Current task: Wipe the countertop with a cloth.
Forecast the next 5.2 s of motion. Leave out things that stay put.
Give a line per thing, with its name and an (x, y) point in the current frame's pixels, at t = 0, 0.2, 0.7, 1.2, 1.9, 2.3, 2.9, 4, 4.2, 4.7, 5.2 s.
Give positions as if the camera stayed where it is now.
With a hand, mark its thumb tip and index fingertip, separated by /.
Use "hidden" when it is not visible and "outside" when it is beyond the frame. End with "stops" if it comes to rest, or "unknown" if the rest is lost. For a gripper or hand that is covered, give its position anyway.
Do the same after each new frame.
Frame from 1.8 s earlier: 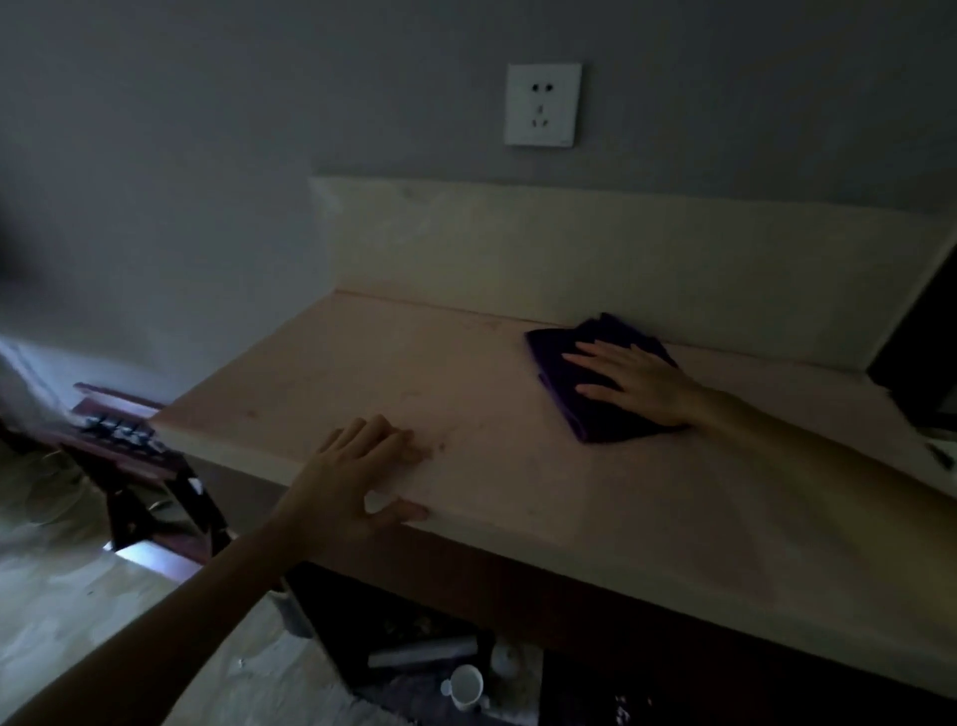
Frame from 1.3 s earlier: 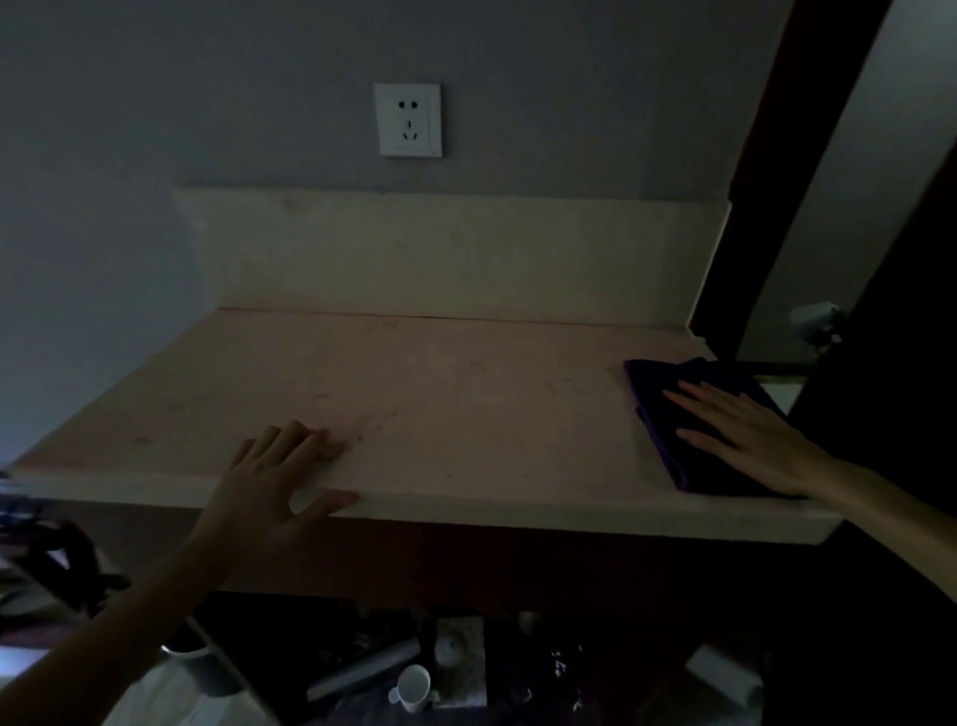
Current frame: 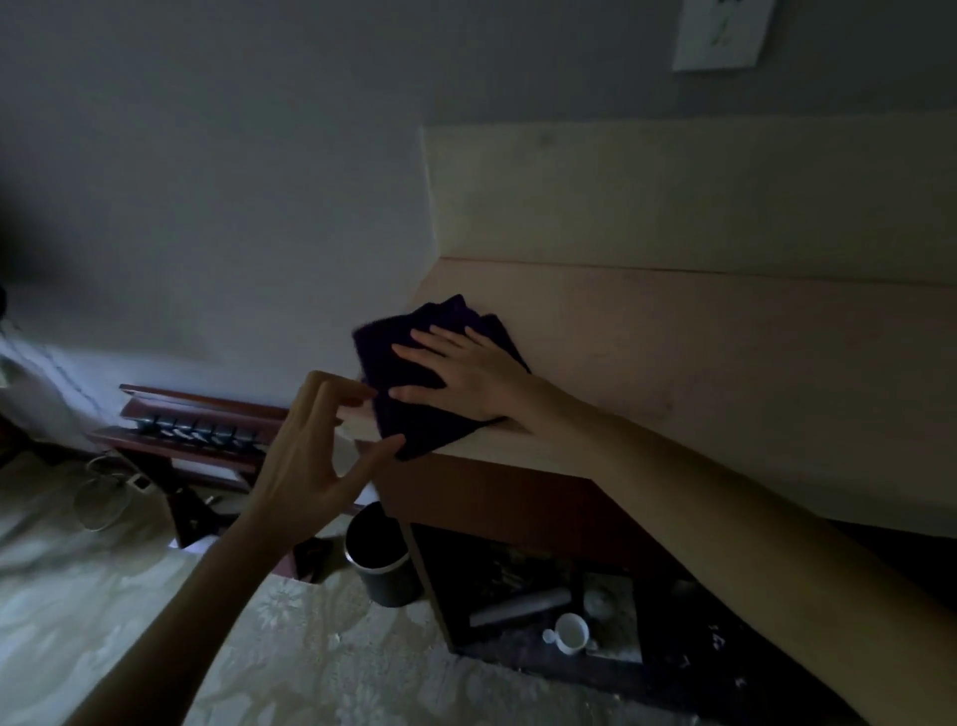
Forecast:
purple cloth: (434, 374) (637, 349) outside outside outside stops
left hand: (398, 436)/(373, 400) (549, 441)/(522, 402) outside/(936, 442) outside/(938, 436) outside outside outside outside outside outside outside
right hand: (399, 392)/(399, 344) (598, 359)/(598, 317) outside outside outside outside outside outside outside outside outside

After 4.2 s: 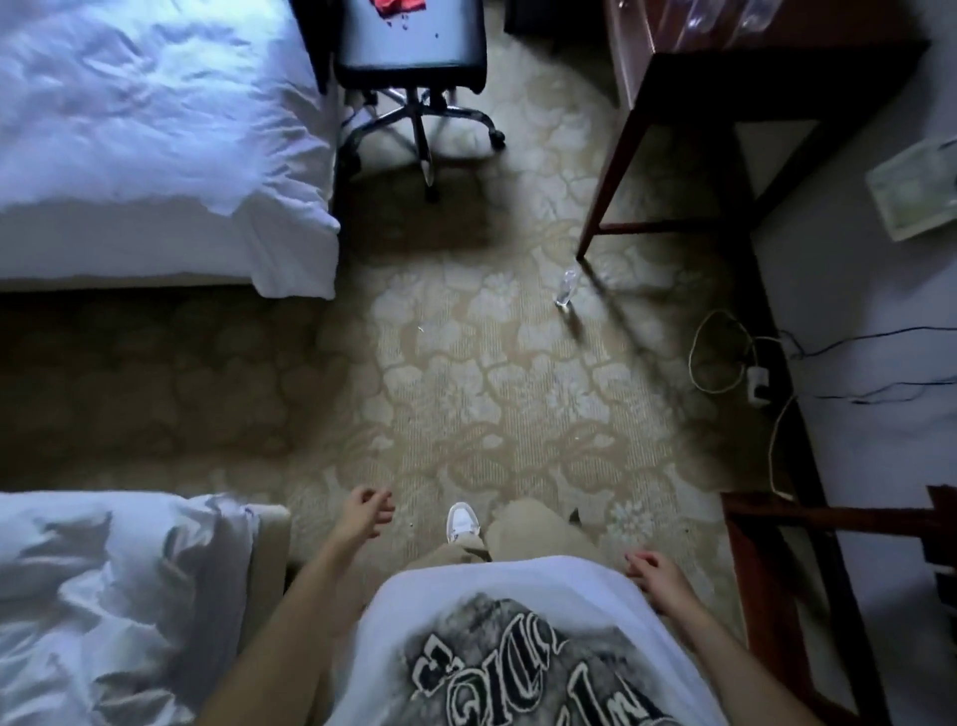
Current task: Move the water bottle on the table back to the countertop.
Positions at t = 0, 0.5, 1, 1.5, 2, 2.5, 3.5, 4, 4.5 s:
blue-capped water bottle: hidden outside outside outside outside (725, 3) (654, 398) outside hidden
white-capped clear bottle: (700, 18) (700, 18) (700, 18) (700, 18) (720, 16) (659, 66) (527, 428) outside outside
left hand: (388, 495)/(389, 503) (392, 291)/(396, 296) (425, 129)/(422, 139) outside outside (691, 6)/(712, 19) (605, 381)/(643, 414) outside outside
right hand: (632, 563)/(627, 573) (580, 277)/(578, 279) (576, 140)/(575, 151) (662, 3)/(707, 18) outside/(731, 2) (668, 17)/(671, 63) (572, 380)/(534, 441) outside outside

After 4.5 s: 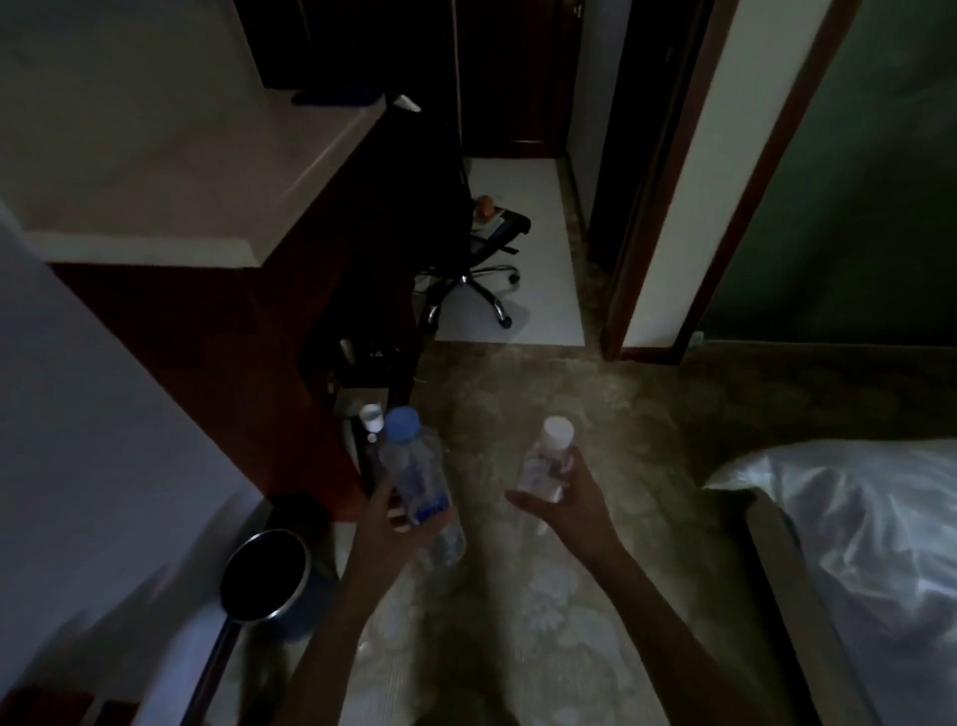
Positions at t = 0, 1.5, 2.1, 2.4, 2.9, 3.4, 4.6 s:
blue-capped water bottle: (422, 486) (296, 22) (245, 37) (253, 29) (255, 31) (313, 9) hidden
white-capped clear bottle: (543, 472) (353, 31) (270, 36) (273, 29) (281, 26) (325, 9) hidden
left hand: (457, 519)/(425, 483) (310, 45)/(283, 37) (256, 69)/(230, 63) (258, 63)/(234, 54) (264, 72)/(225, 70) (335, 102)/(329, 99) (582, 473)/(584, 470)
right hand: (511, 500)/(541, 465) (342, 53)/(341, 34) (264, 64)/(256, 53) (262, 60)/(257, 52) (268, 46)/(266, 48) (344, 81)/(341, 82) (431, 404)/(430, 404)

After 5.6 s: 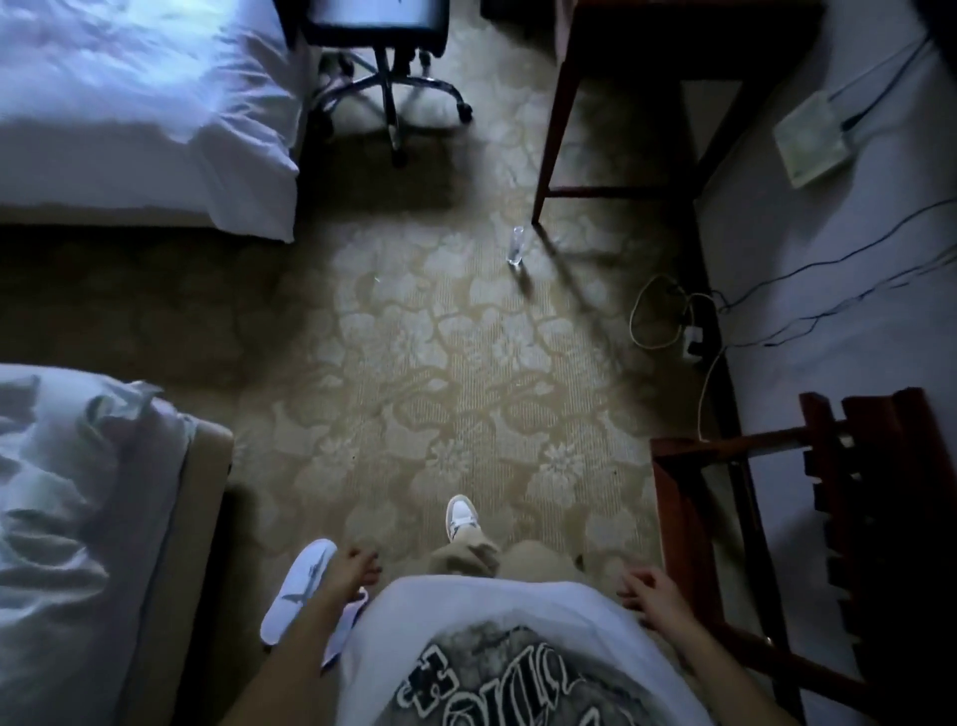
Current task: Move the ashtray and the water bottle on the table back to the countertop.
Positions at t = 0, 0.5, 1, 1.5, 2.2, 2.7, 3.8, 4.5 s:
white-capped clear bottle: hidden outside outside outside outside outside (438, 61) (411, 370)
round glass ashtray: hidden outside outside outside outside outside (523, 80) (527, 383)
left hand: (378, 556)/(375, 564) (373, 299)/(374, 307) (374, 165)/(373, 160) outside outside outside (548, 69)/(536, 79) (569, 383)/(556, 400)
right hand: (626, 582)/(625, 587) (546, 286)/(547, 295) (529, 146)/(529, 149) (579, 4)/(603, 32) outside outside (460, 44)/(436, 78) (448, 348)/(404, 405)

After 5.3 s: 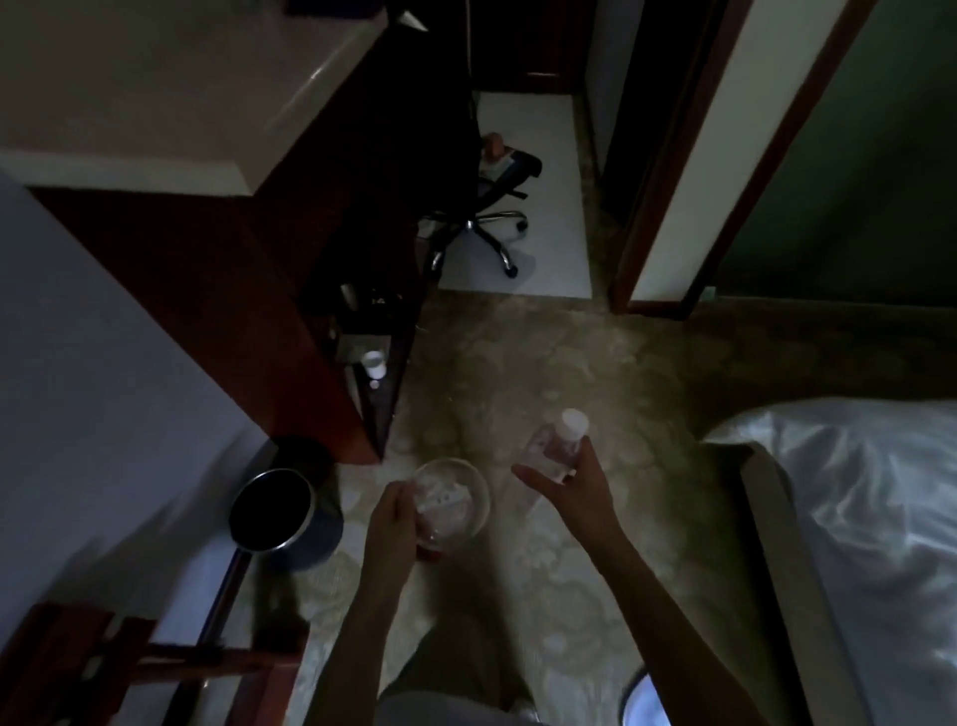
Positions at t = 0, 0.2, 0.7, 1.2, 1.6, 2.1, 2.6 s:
white-capped clear bottle: (547, 457) (512, 346) (467, 82) outside outside outside outside
round glass ashtray: (446, 503) (438, 395) (413, 143) (288, 22) (223, 17) (210, 22) (210, 22)
left hand: (409, 487)/(428, 491) (405, 380)/(417, 390) (387, 125)/(400, 127) (260, 10)/(274, 20) (191, 16)/(211, 18) (185, 22)/(200, 29) (185, 15)/(194, 35)
right hand: (519, 473)/(546, 441) (486, 361)/(512, 339) (455, 94)/(468, 83) outside outside outside outside

